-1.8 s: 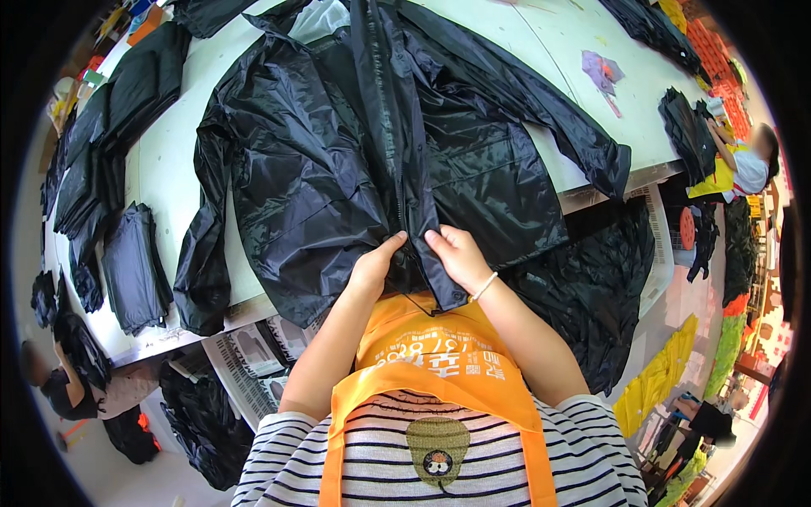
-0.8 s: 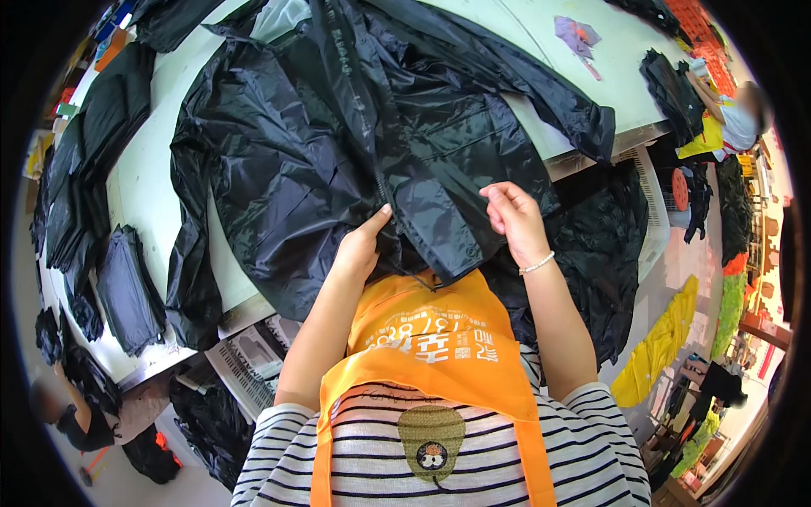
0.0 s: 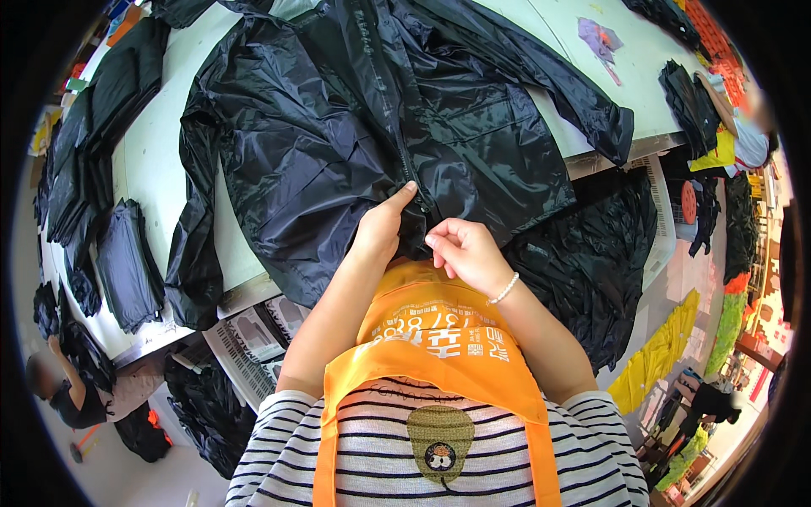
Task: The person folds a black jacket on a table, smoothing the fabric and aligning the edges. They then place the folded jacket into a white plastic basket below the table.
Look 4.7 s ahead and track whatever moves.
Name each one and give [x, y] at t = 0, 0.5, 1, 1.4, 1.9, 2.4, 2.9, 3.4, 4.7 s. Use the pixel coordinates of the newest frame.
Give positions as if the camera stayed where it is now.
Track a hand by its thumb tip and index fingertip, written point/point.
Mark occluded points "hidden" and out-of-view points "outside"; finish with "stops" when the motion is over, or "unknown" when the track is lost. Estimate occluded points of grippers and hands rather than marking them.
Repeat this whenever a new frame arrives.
black jacket: [387, 124] [389, 108] [384, 111] [383, 128] [404, 107] [398, 106] [392, 109] [389, 98] [383, 103]
small pink thread snips: [612, 74] [612, 74] [612, 74] [591, 84] [549, 108] [469, 159] [451, 155] [428, 151] [443, 157]
left hand: [411, 181]/[420, 184] [409, 178]/[420, 178] [398, 189]/[409, 188] [395, 195]/[409, 192] [417, 203]/[421, 183] [417, 187]/[422, 180] [408, 156]/[428, 156] [394, 153]/[415, 161] [399, 162]/[412, 171]
right hand: [431, 236]/[428, 246] [469, 206]/[465, 222] [589, 74]/[589, 70] [587, 69]/[592, 70] [566, 117]/[556, 106] [465, 186]/[459, 159] [425, 234]/[426, 201] [430, 171]/[429, 148] [448, 178]/[446, 152]

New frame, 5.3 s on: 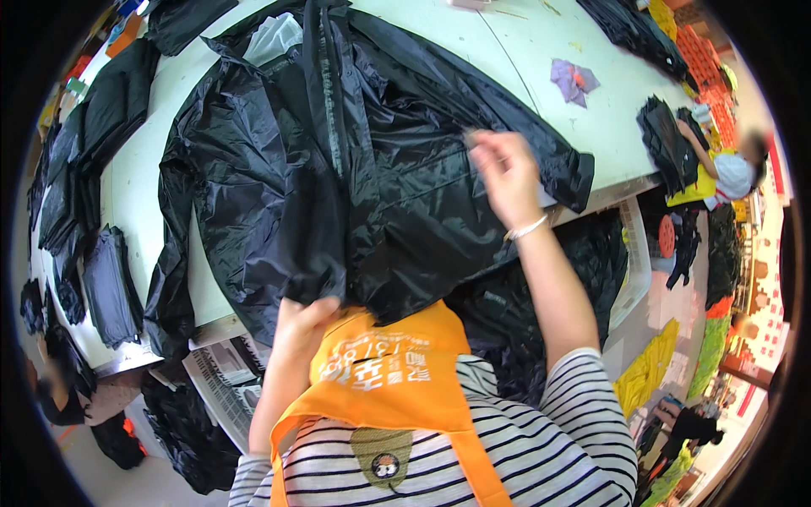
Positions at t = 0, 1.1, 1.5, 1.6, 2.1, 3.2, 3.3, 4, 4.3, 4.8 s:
black jacket: [345, 171] [327, 183] [243, 224] [251, 234] [330, 198] [327, 202] stops
small pink thread snips: [470, 137] [582, 127] stops
left hand: [329, 301]/[323, 273] [228, 303]/[250, 287] [86, 361]/[93, 325] [143, 338]/[156, 309] [354, 278]/[351, 292] [360, 281]/[360, 293] [360, 281]/[360, 293] [343, 298]/[349, 290] [339, 292]/[342, 306] [347, 294]/[343, 301]
right hand: [476, 152]/[480, 140] [368, 258]/[382, 247] [515, 144]/[516, 155] [545, 137]/[546, 137] [369, 278]/[378, 274] [374, 296]/[375, 300] [375, 298]/[374, 302] [369, 294]/[371, 299] [355, 294]/[358, 301] [353, 294]/[356, 300]

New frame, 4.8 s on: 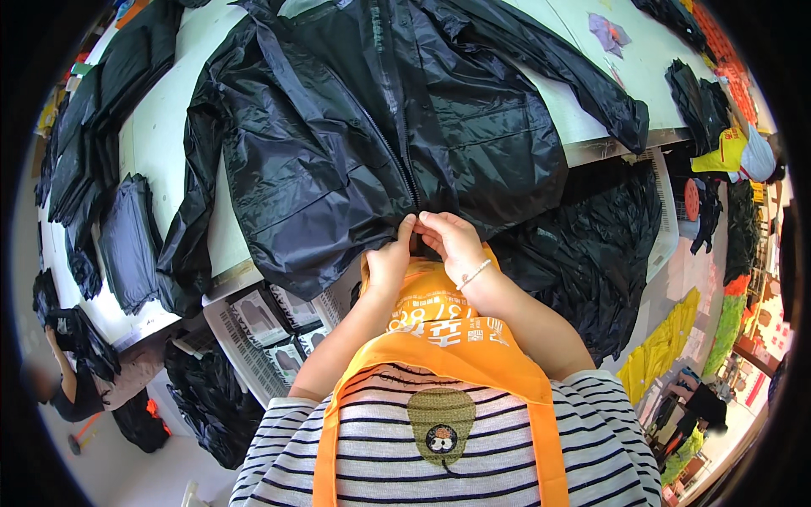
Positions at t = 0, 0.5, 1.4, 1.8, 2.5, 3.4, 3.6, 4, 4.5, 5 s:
black jacket: [390, 124] [382, 113] [377, 137] [380, 129] [356, 89] [341, 66] [338, 61] [336, 63] [339, 97] [342, 100]
left hand: [412, 218]/[407, 226] [413, 239]/[400, 237] [417, 253]/[414, 238] [420, 280]/[407, 263] [354, 167]/[347, 172] [320, 21]/[317, 34] [314, 18]/[314, 31] [323, 35]/[306, 50] [329, 110]/[309, 133] [330, 128]/[311, 141]
right hand: [423, 214]/[425, 221] [418, 225]/[419, 221] [427, 240]/[423, 233] [370, 63]/[376, 60] [360, 20]/[367, 16] [328, 30]/[328, 28] [318, 29]/[324, 26] [319, 29]/[327, 32] [350, 131]/[362, 130] [357, 125]/[359, 123]

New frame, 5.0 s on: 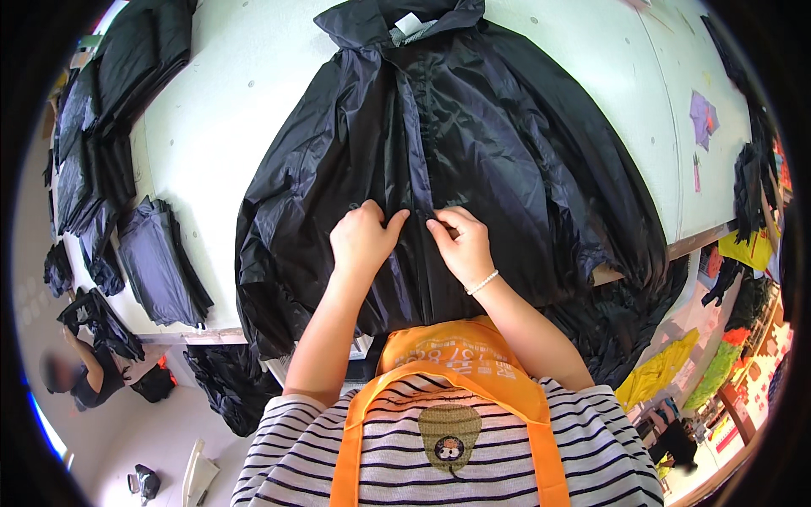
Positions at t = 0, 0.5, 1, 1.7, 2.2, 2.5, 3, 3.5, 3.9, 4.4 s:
black jacket: [416, 177] [409, 185] [415, 182] [420, 147] [408, 151] [399, 146] [409, 175] [417, 201] [429, 224] [433, 220]
left hand: [398, 213]/[374, 223] [407, 217]/[398, 228] [349, 291]/[308, 270] [351, 147]/[320, 147] [403, 214]/[398, 227] [408, 212]/[415, 220] [390, 306]/[393, 320] [414, 326]/[424, 316] [431, 348]/[435, 328] [425, 332]/[427, 324]
right hand: [431, 222]/[434, 218] [410, 234]/[416, 231] [516, 263]/[536, 230] [500, 95]/[511, 70] [425, 224]/[427, 218] [409, 234]/[421, 221] [418, 227]/[430, 211] [468, 334]/[473, 315] [484, 334]/[485, 329] [506, 310]/[517, 301]

